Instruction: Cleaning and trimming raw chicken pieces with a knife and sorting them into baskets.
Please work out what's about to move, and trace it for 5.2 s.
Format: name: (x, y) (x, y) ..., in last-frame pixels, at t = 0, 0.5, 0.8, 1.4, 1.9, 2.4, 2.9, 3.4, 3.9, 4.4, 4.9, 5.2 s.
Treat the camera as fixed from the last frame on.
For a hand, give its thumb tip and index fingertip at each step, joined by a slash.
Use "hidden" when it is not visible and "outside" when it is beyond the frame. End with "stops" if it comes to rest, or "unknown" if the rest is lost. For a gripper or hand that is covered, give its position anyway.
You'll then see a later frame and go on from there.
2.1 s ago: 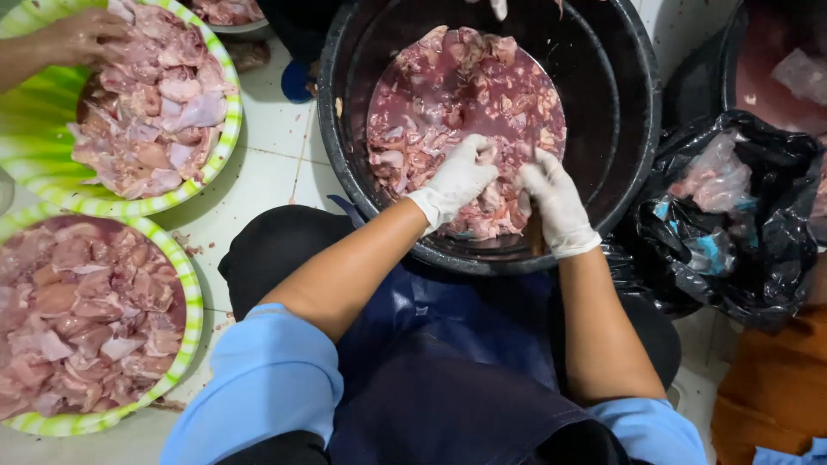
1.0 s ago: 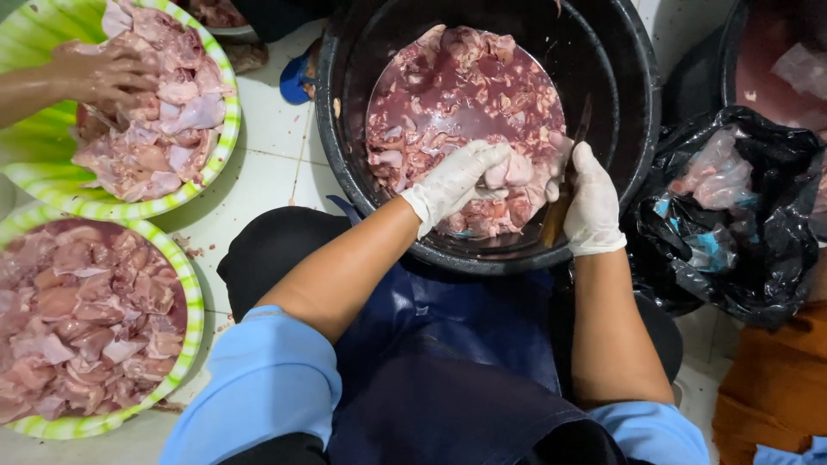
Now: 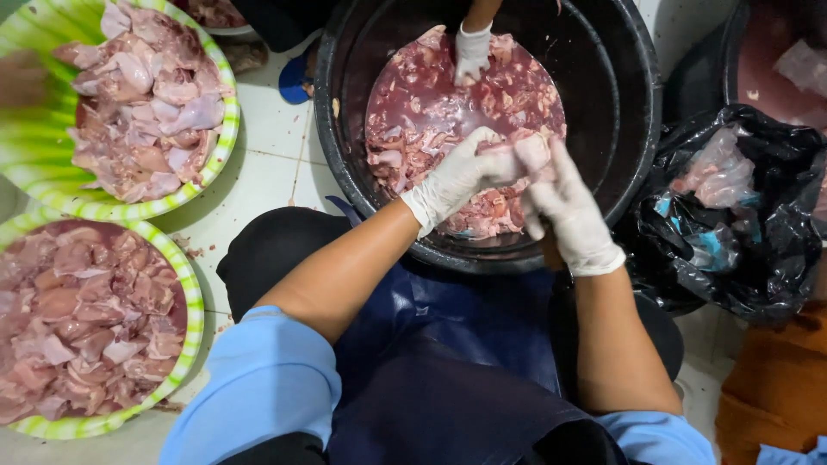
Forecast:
raw chicken piece with skin: (527, 155) (519, 164) (516, 153) (509, 158) (503, 159) (503, 155) (508, 158) (501, 156) stops
knife with wooden handle: (545, 226) (566, 203) (558, 194) (544, 202) (543, 196) (543, 205) (570, 207) (545, 198) (539, 196) (537, 201) (537, 197) (551, 201)
left hand: (506, 164)/(503, 141) (502, 156)/(501, 132) (510, 140)/(512, 115) (513, 189)/(512, 130) (511, 189)/(512, 133) (505, 184)/(504, 130) (503, 182)/(501, 127) (505, 183)/(503, 129) (508, 178)/(500, 126) (516, 181)/(499, 130) (521, 175)/(498, 136) (522, 168)/(499, 128)
right hand: (534, 185)/(556, 139) (579, 156)/(558, 156) (567, 177)/(549, 148) (541, 210)/(549, 166) (541, 208)/(543, 175) (539, 216)/(548, 166) (568, 183)/(571, 149) (540, 203)/(542, 167) (539, 205)/(541, 173) (532, 210)/(544, 163) (532, 207)/(537, 172) (546, 184)/(553, 148)

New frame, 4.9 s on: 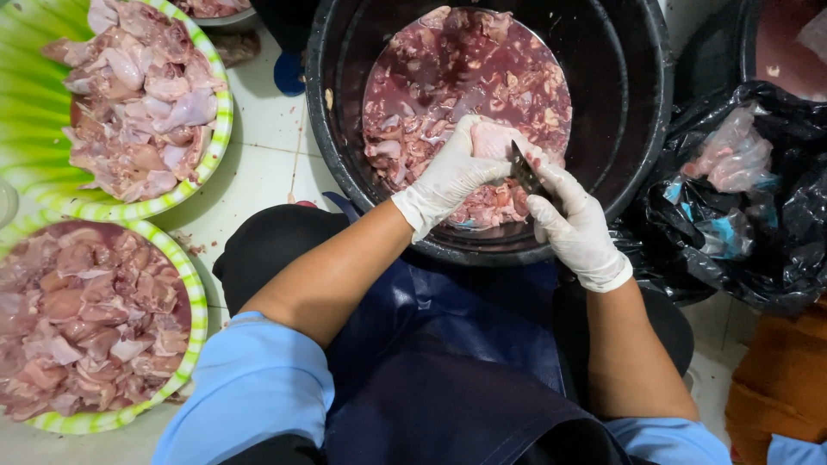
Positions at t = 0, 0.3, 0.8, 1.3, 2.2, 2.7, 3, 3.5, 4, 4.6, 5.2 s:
raw chicken piece with skin: (499, 142) (502, 144) (499, 137) (494, 137) (496, 139) (501, 144) (511, 134) (527, 154) (527, 149) stops
knife with wooden handle: (538, 190) (552, 195) (568, 196) (536, 192) (535, 195) (552, 205) (561, 197) (551, 202) (534, 208) stops
left hand: (520, 168)/(496, 126) (520, 161)/(496, 119) (516, 155)/(489, 108) (516, 158)/(489, 118) (512, 159)/(489, 119) (517, 167)/(494, 113) (508, 147)/(502, 82) (534, 189)/(526, 106) (534, 196)/(529, 114) (525, 195)/(524, 113) (527, 197)/(521, 111)
right hand: (532, 201)/(537, 164) (546, 177)/(553, 139) (576, 175)/(575, 137) (532, 201)/(539, 158) (528, 207)/(543, 153) (552, 189)/(547, 155) (565, 191)/(556, 150) (555, 187)/(549, 152) (526, 221)/(536, 170) (536, 207)/(537, 169) (524, 214)/(537, 159)

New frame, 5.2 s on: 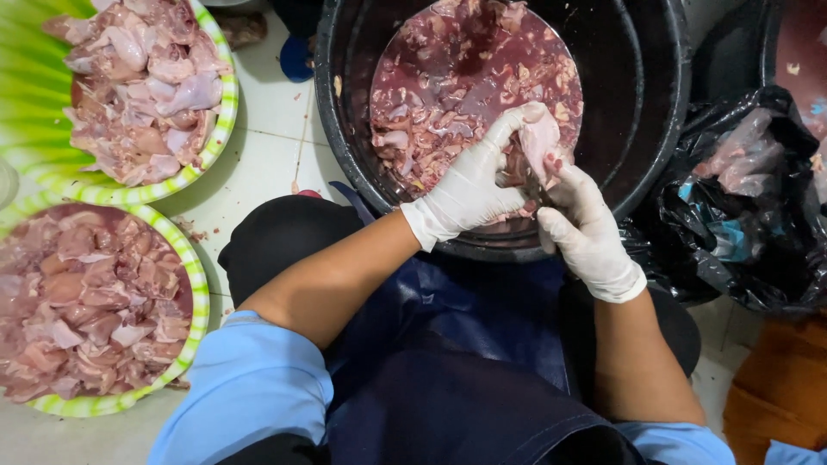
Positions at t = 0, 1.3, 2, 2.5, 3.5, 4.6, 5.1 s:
knife with wooden handle: (544, 203) (558, 199) (572, 207) (544, 193) (558, 200) (544, 202) (584, 199)
left hand: (541, 194)/(539, 104) (542, 183)/(527, 100) stops
right hand: (537, 212)/(553, 155) (555, 209)/(562, 161) (575, 206)/(578, 156) (545, 212)/(555, 160) (559, 205)/(558, 164) (540, 219)/(549, 177) (584, 187)/(592, 142)

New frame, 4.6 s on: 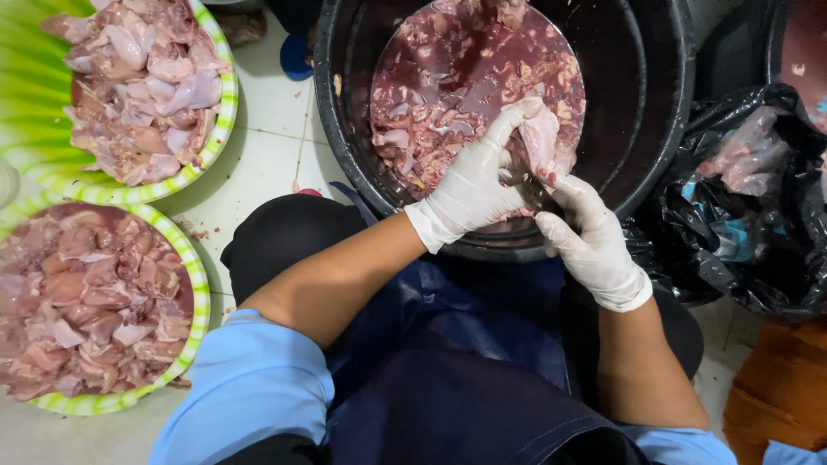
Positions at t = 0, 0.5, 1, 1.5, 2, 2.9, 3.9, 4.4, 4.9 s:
knife with wooden handle: (545, 201) (585, 199) (547, 200) (566, 200) (547, 192) (597, 204) (574, 205) (570, 195) (557, 200)
left hand: (545, 192)/(531, 102) (539, 185)/(528, 99) (552, 187)/(536, 99) (537, 184)/(541, 99) (551, 189)/(540, 105) (540, 185)/(535, 108) (527, 180)/(537, 91) (525, 187)/(544, 108) (539, 188)/(542, 105)
right hand: (541, 219)/(550, 176) (586, 186)/(594, 141) (539, 216)/(556, 163) (563, 197)/(574, 152) (541, 207)/(555, 157) (619, 158)/(613, 125) (574, 196)/(577, 151) (576, 193)/(570, 153) (554, 201)/(561, 154)

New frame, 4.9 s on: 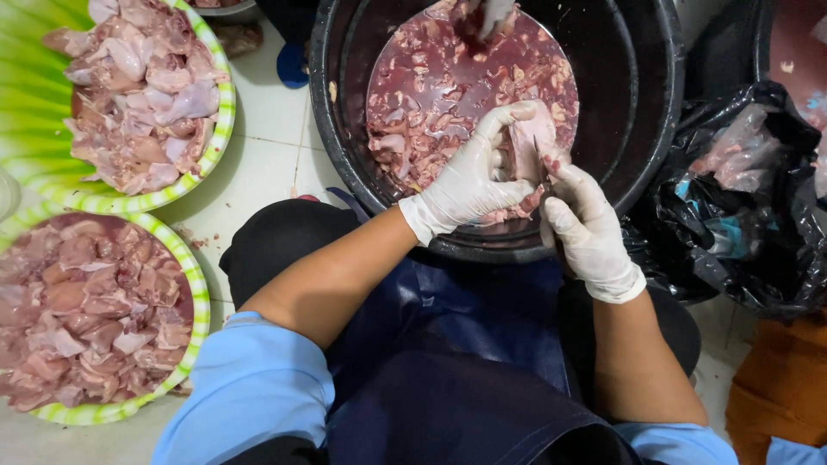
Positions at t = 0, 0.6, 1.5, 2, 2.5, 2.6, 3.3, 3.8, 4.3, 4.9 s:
raw chicken piece with skin: (531, 142) (523, 140) (521, 152) (511, 179) (493, 184) (495, 183) (509, 185) (499, 182) stops
knife with wooden handle: (549, 200) (541, 201) (546, 214) (544, 226) (555, 249) (525, 249) (526, 236) (517, 238) stops
left hand: (531, 189)/(532, 108) (528, 175)/(512, 95) (526, 189)/(516, 103) (515, 222)/(506, 135) (499, 224)/(486, 134) (503, 226)/(489, 139) (505, 232)/(503, 151) (506, 229)/(491, 145) (493, 234)/(490, 146) (499, 233)/(493, 148)
right hand: (546, 201)/(552, 155) (537, 216)/(557, 158) (548, 227)/(552, 183) (543, 239)/(546, 199) (557, 240)/(554, 204) (522, 260)/(526, 216) (524, 251)/(526, 214) (517, 255)/(518, 211) (517, 253)/(516, 213) (514, 258)/(522, 207)

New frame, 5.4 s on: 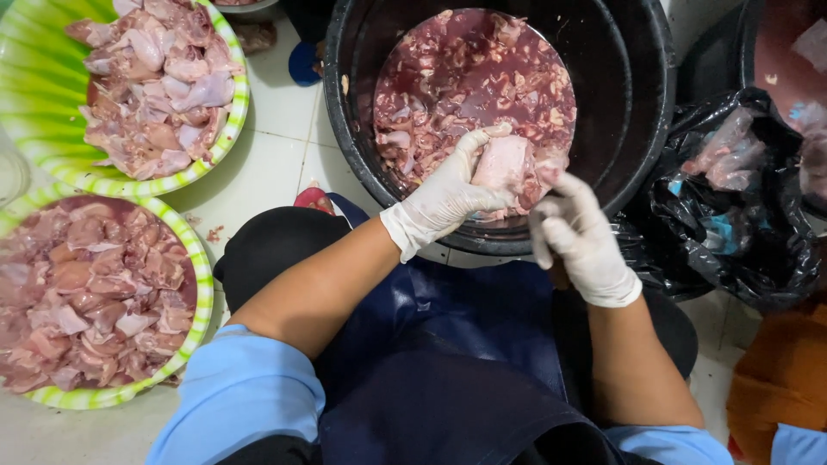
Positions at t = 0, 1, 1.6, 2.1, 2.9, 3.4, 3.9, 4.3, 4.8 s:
raw chicken piece with skin: (504, 165) (505, 173) (508, 177) (508, 179) (511, 177) (511, 175) (510, 180) stops
knife with wooden handle: (548, 226) (561, 214) (560, 215) (531, 216) (555, 208) (531, 214) (532, 218) (556, 208) (546, 212)
left hand: (515, 207)/(504, 131) (503, 212)/(511, 133) (503, 215)/(522, 135) (494, 220)/(517, 143) (499, 213)/(519, 134) (498, 219)/(517, 142) (503, 223)/(517, 141) (496, 221)/(521, 143) (492, 222)/(520, 143)
right hand: (547, 223)/(548, 172) (561, 196)/(561, 157) (562, 197)/(556, 160) (535, 222)/(528, 181) (556, 208)/(556, 173) (527, 226)/(529, 191) (530, 232)/(531, 187) (555, 202)/(553, 172) (545, 202)/(545, 171)

